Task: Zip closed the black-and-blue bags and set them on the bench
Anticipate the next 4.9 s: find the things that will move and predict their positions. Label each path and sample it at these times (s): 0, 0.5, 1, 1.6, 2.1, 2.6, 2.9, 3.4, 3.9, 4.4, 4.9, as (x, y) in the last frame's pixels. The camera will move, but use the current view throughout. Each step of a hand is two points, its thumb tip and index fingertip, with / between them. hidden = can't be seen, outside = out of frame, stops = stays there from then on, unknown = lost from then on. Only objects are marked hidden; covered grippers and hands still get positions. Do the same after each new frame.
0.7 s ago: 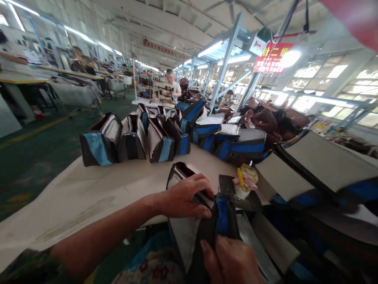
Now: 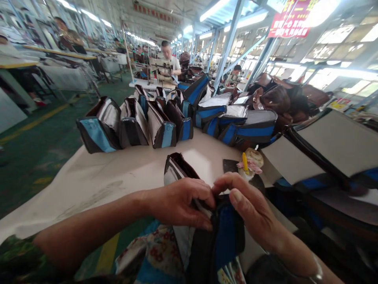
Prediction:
black-and-blue bag with teal panel: (207, 227) (205, 229) (204, 233) (203, 234) (201, 233) (200, 236) (204, 234) (196, 225) (185, 234) stops
left hand: (217, 235)/(214, 219) (229, 226)/(221, 220) (228, 226)/(226, 223) (224, 218)/(226, 225) (230, 217)/(227, 229) (246, 236)/(222, 235) (240, 242)/(236, 251) (207, 197)/(203, 203) (186, 228)/(202, 231) (204, 226)/(205, 225) (204, 222)/(205, 222)
right hand: (240, 191)/(222, 192) (241, 219)/(235, 199) (231, 223)/(236, 218) (233, 217)/(236, 218) (239, 224)/(237, 227) (244, 237)/(237, 244) (272, 242)/(260, 237) (245, 246)/(249, 220) (209, 232)/(219, 230) (216, 223)/(223, 228) (216, 220)/(223, 224)

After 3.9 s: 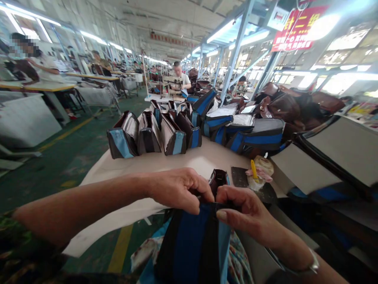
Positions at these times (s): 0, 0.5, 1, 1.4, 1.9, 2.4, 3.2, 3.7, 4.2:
black-and-blue bag with teal panel: (195, 237) (198, 235) (199, 233) (200, 232) (202, 232) (203, 231) (204, 229) (206, 227) (206, 224)
left hand: (198, 212)/(211, 217) (213, 215)/(213, 216) (213, 212)/(214, 213) (219, 215)/(215, 214) (216, 210)/(216, 212) (214, 207)/(216, 211) (218, 205)/(217, 209) (221, 203)/(220, 208) (225, 204)/(219, 205)
right hand: (217, 216)/(225, 218) (222, 211)/(229, 217) (223, 209)/(229, 214) (223, 211)/(225, 212) (223, 207)/(228, 211) (227, 207)/(229, 209) (227, 207)/(231, 207) (233, 206)/(235, 207) (233, 204)/(233, 207)

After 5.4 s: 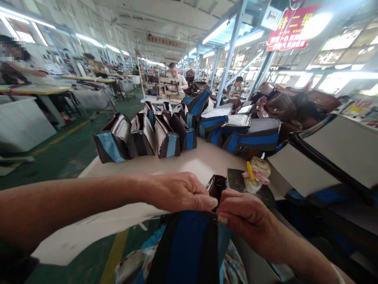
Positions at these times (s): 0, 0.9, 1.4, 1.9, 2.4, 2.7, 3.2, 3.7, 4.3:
black-and-blue bag with teal panel: (191, 241) (198, 210) (183, 202) (183, 214) (187, 230) (192, 228) (200, 226) (200, 222) (203, 224)
left hand: (220, 210)/(200, 222) (202, 178)/(187, 181) (220, 211)/(218, 186) (184, 139)/(193, 157) (221, 231)/(215, 213) (227, 217)/(220, 209) (221, 217)/(214, 211) (214, 210)/(212, 208) (228, 216)/(214, 208)
right hand: (218, 215)/(229, 235) (228, 202)/(242, 209) (193, 203)/(191, 206) (230, 201)/(228, 203) (230, 241)/(223, 205) (231, 230)/(223, 199) (224, 216)/(221, 210) (221, 206)/(216, 206) (219, 204)/(221, 209)

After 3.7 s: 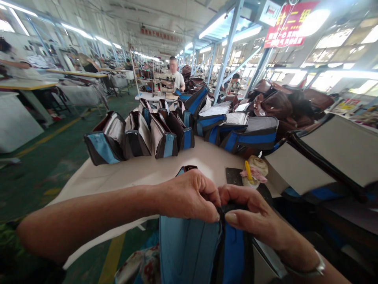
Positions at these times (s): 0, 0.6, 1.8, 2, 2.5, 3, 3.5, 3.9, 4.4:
black-and-blue bag with teal panel: (202, 237) (205, 238) (203, 241) (210, 246) (221, 243) (188, 240) (189, 241) (192, 238) (193, 235)
left hand: (217, 222)/(215, 219) (233, 230)/(216, 219) (229, 217)/(206, 223) (234, 233)/(215, 237) (234, 204)/(217, 202) (201, 232)/(192, 214) (207, 218)/(202, 209) (211, 217)/(206, 212) (207, 214)/(207, 212)
right hand: (225, 218)/(219, 216) (222, 215)/(223, 218) (232, 228)/(220, 230) (243, 221)/(234, 232) (238, 206)/(243, 214) (209, 193)/(207, 203) (211, 210)/(218, 214) (214, 212)/(220, 212) (213, 212)/(218, 210)

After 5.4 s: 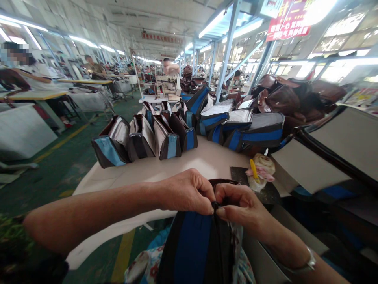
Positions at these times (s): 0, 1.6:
black-and-blue bag with teal panel: (198, 239) (203, 245)
left hand: (210, 214)/(211, 213) (221, 214)/(206, 220)
right hand: (218, 214)/(220, 212) (231, 203)/(223, 209)

